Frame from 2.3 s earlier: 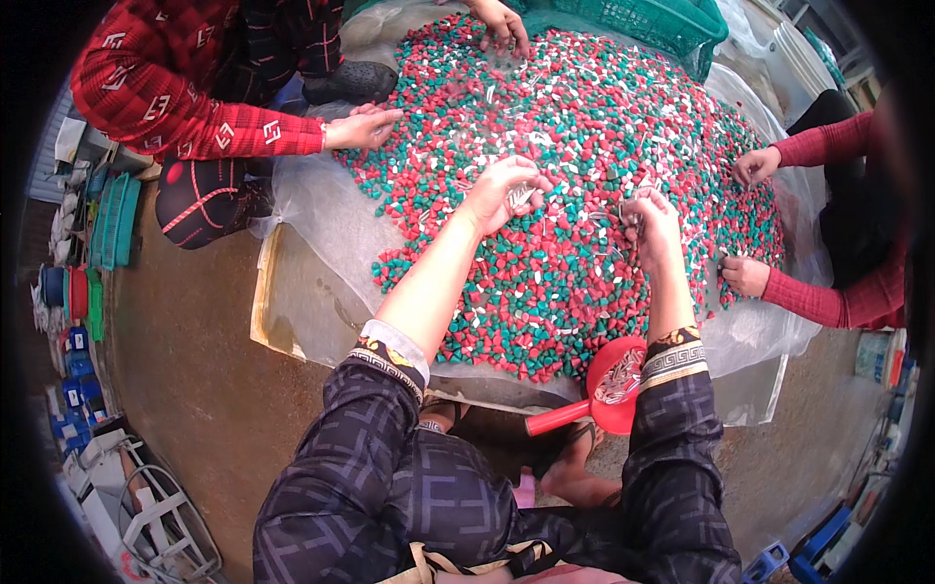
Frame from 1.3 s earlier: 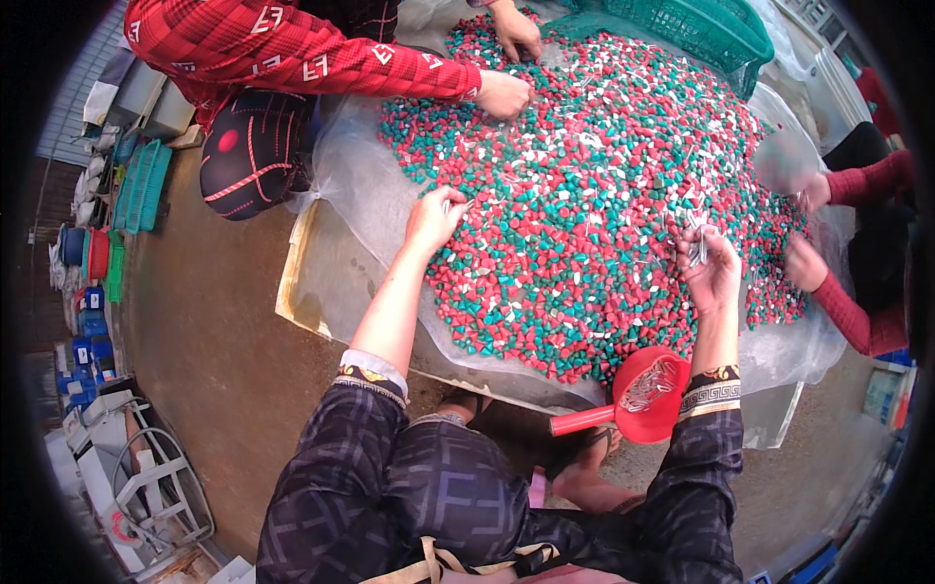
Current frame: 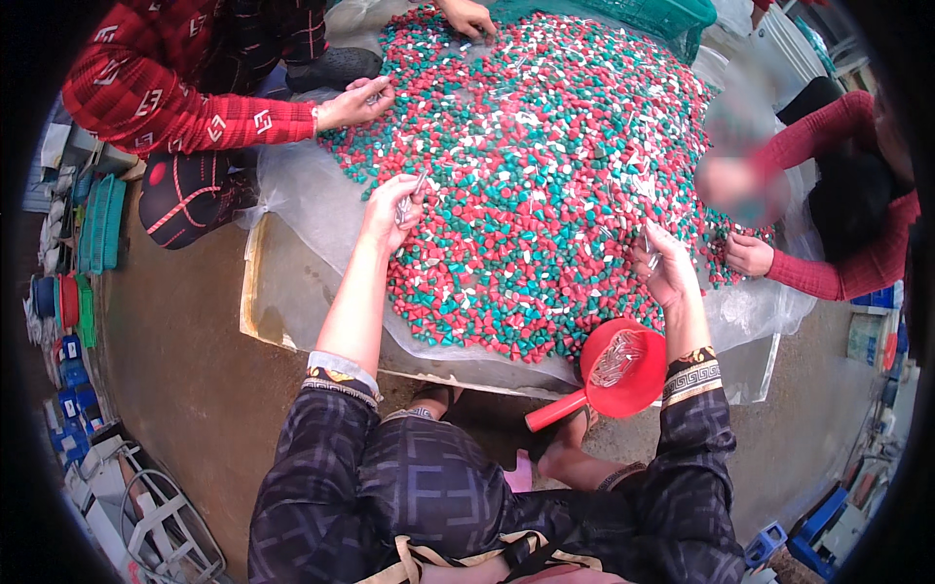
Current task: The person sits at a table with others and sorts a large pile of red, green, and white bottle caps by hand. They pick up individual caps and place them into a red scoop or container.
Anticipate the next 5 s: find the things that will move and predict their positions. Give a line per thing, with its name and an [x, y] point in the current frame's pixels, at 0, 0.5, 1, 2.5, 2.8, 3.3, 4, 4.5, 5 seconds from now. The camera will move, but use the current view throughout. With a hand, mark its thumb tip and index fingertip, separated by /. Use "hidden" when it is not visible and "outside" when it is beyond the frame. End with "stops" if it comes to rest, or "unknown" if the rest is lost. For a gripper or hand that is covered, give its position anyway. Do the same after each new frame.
red plastic scoop: [621, 369] [621, 369] [623, 372] [475, 395] [486, 405] [485, 417] [524, 408] [521, 396] [480, 370]
translucent white mesh sheet: [475, 361] [475, 361] [475, 361] [475, 361] [475, 361] [478, 354] [482, 313] [484, 320] [466, 323]
bunch of small metal pins: [408, 206] [638, 360] hidden hidden hidden hidden hidden hidden hidden
left hand: [419, 182]/[425, 185] [629, 362]/[632, 354] [544, 336]/[573, 327] [410, 258]/[407, 248] [409, 247]/[408, 240] [447, 360]/[446, 345] [465, 301]/[460, 296] [471, 357]/[477, 344] [421, 290]/[430, 275]
right hand: [652, 221]/[646, 227] [642, 344]/[625, 335] [664, 353]/[669, 324] [514, 414]/[520, 384] [528, 413]/[531, 385] [527, 425]/[527, 397] [572, 411]/[565, 378] [567, 400]/[564, 362] [537, 378]/[554, 362]

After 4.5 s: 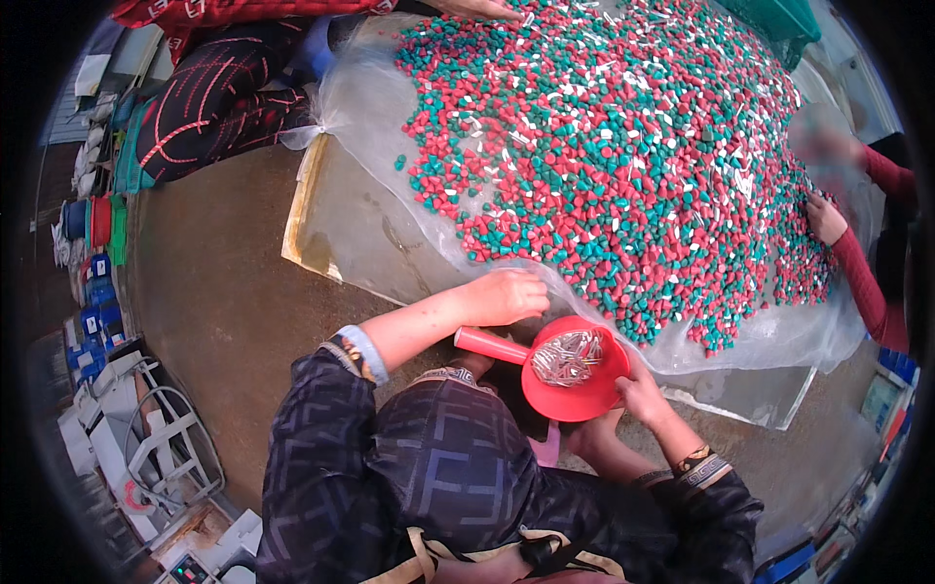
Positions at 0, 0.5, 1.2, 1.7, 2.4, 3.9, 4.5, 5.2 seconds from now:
red plastic scoop: [573, 368] [540, 335] stops
translucent white mesh sheet: [552, 282] [531, 282] stops
left hand: [530, 318]/[540, 306] [491, 238]/[503, 223] [494, 229]/[493, 220] [507, 157]/[504, 150] [500, 168]/[501, 157] [522, 206]/[549, 206] [489, 134]/[504, 128] [500, 132]/[502, 133]
right hand: [615, 380]/[618, 339] [594, 354]/[612, 339] [525, 190]/[534, 191] [529, 143]/[530, 138] [559, 199]/[557, 182] [580, 167]/[589, 182] [563, 178]/[564, 182] [577, 146]/[566, 146]

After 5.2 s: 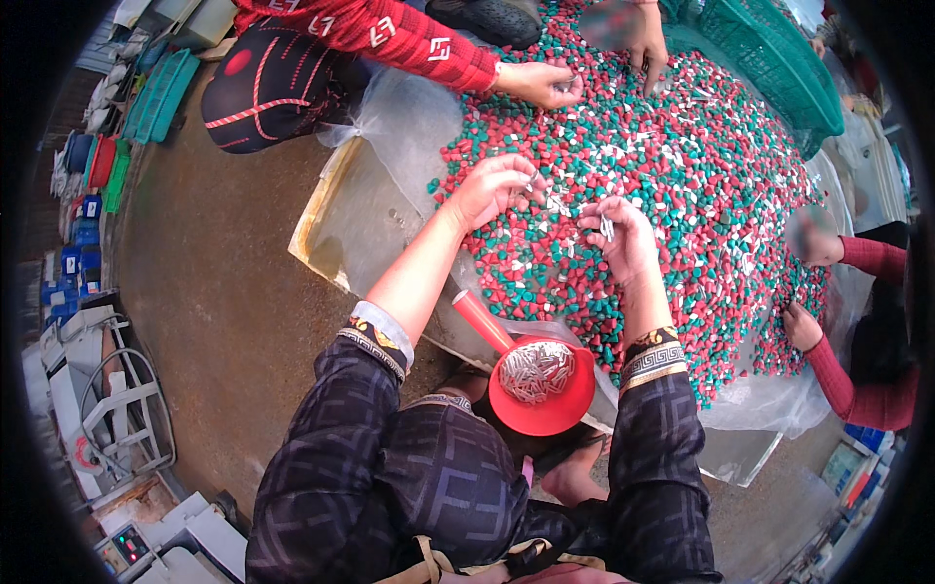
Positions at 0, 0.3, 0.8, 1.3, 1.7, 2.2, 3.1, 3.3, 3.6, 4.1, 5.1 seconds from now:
bunch of small metal pins: [522, 191] hidden hidden hidden [557, 195] [551, 191] [553, 183] [554, 182] [537, 182] [534, 188] [526, 201]
bunch of small metal pins: [606, 228] [590, 217] [568, 202] [571, 217] [615, 223] [561, 216] [566, 213] [567, 212] [568, 211] hidden hidden
left hand: [533, 178]/[535, 179] [557, 180]/[553, 175] [551, 191]/[553, 181] [551, 202]/[554, 176] [551, 214]/[554, 183] [552, 210]/[554, 186] [548, 196]/[548, 185] [551, 190]/[549, 187] [538, 177]/[543, 177] [555, 212]/[552, 203] [520, 173]/[555, 184]
right hand: [603, 206]/[593, 204] [562, 209]/[566, 210] [578, 218]/[579, 221] [573, 224]/[576, 223] [618, 209]/[611, 206] [573, 225]/[570, 219] [568, 226]/[566, 212] [567, 225]/[566, 219] [573, 212]/[578, 212] [569, 227]/[570, 220] [556, 229]/[556, 236]

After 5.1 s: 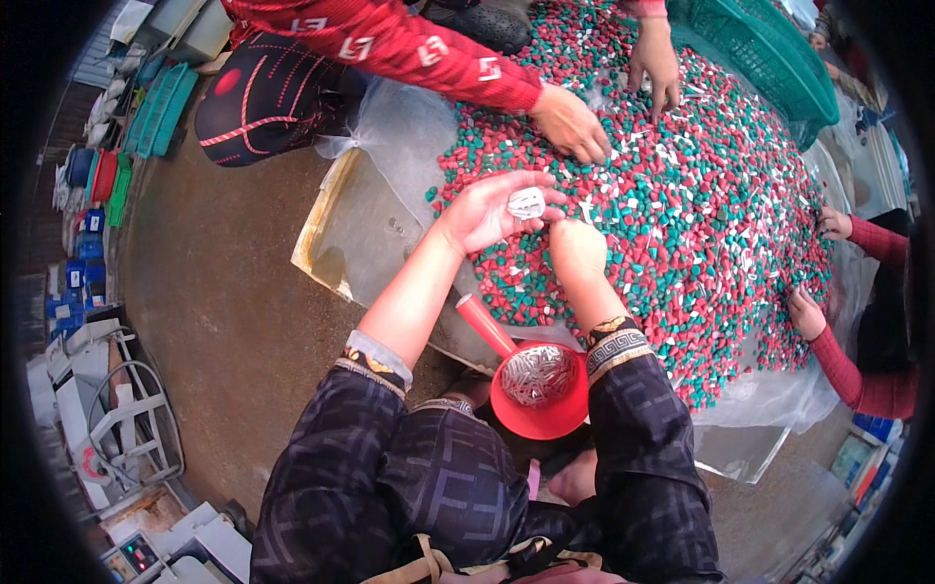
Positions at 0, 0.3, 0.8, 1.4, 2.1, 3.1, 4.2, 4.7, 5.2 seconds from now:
bunch of small metal pins: [526, 203] [546, 381] hidden hidden hidden hidden hidden hidden hidden
left hand: [519, 176]/[554, 186] [538, 376]/[566, 376] [528, 379]/[555, 381] [554, 277]/[560, 269] [566, 212]/[560, 202] [621, 187]/[628, 193] [737, 224]/[730, 214] [724, 236]/[719, 220] [715, 237]/[718, 231]
right hand: [558, 230]/[558, 237] [558, 225]/[564, 224] [565, 392]/[566, 376] [645, 310]/[644, 302] [650, 238]/[656, 235] [779, 469]/[782, 462] [745, 245]/[748, 247] [756, 250]/[751, 249] [729, 269]/[735, 267]

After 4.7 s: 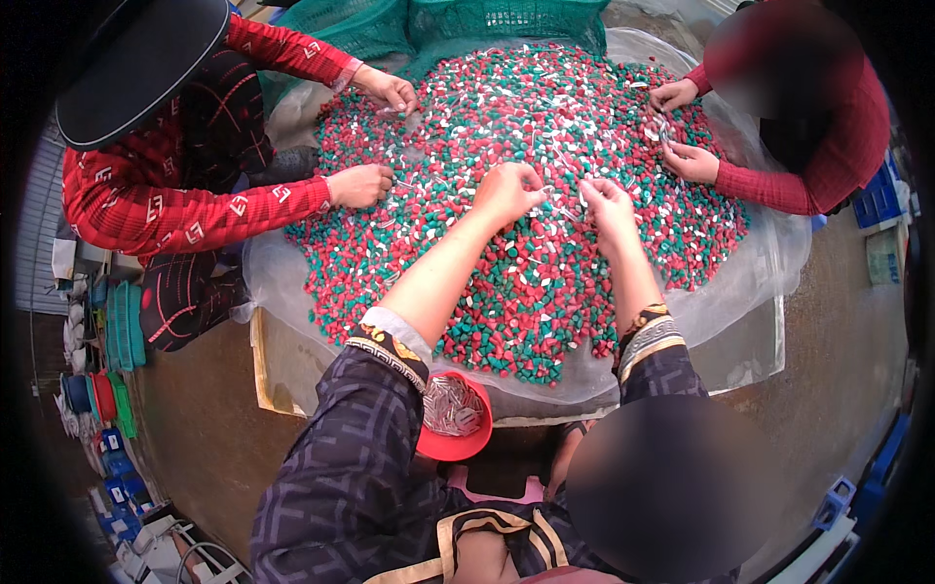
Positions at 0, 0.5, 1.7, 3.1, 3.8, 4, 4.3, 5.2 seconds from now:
bunch of small metal pins: hidden hidden hidden hidden hidden [513, 198] [509, 202] [496, 216]
bunch of small metal pins: [587, 204] hidden hidden hidden [576, 213] [613, 214] [620, 212] [640, 212]
left hand: [540, 197]/[529, 188] [526, 206]/[525, 199] [537, 216]/[527, 209] [544, 240]/[536, 232] [548, 198]/[543, 197] [536, 194]/[533, 193] [534, 213]/[531, 208] [508, 208]/[511, 202]
right hand: [579, 183]/[578, 186] [569, 219]/[577, 212] [569, 212]/[577, 202] [571, 206]/[577, 208] [570, 211]/[576, 211] [615, 196]/[614, 190] [620, 190]/[621, 188] [637, 194]/[632, 191]

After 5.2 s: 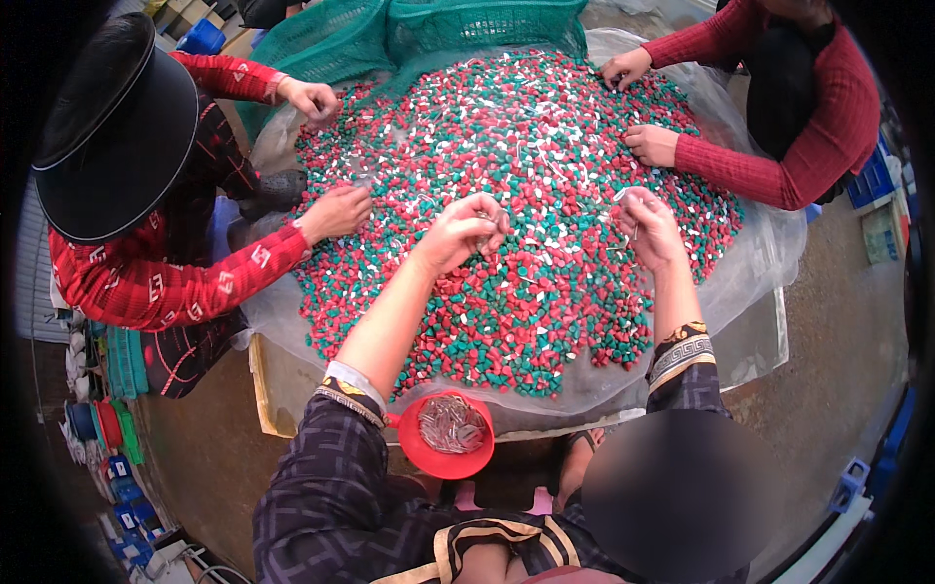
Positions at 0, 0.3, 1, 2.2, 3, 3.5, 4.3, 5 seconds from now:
bunch of small metal pins: [482, 234] [496, 250] [444, 230] hidden [363, 304] hidden hidden [456, 421]
bunch of small metal pins: [628, 216] [645, 254] [662, 264] [668, 286] [668, 289] [667, 292] [629, 320] [582, 351]
left hand: [494, 225]/[497, 219] [519, 265]/[513, 259] [446, 202]/[449, 210] [413, 242]/[407, 243] [365, 291]/[368, 294] [392, 303]/[386, 298] [400, 318]/[388, 312] [440, 440]/[443, 432]
right hand: [624, 198]/[619, 196] [631, 230]/[631, 231] [669, 241]/[664, 240] [673, 259]/[670, 262] [638, 287]/[644, 289] [665, 266]/[668, 269] [631, 292]/[638, 289] [582, 344]/[578, 339]

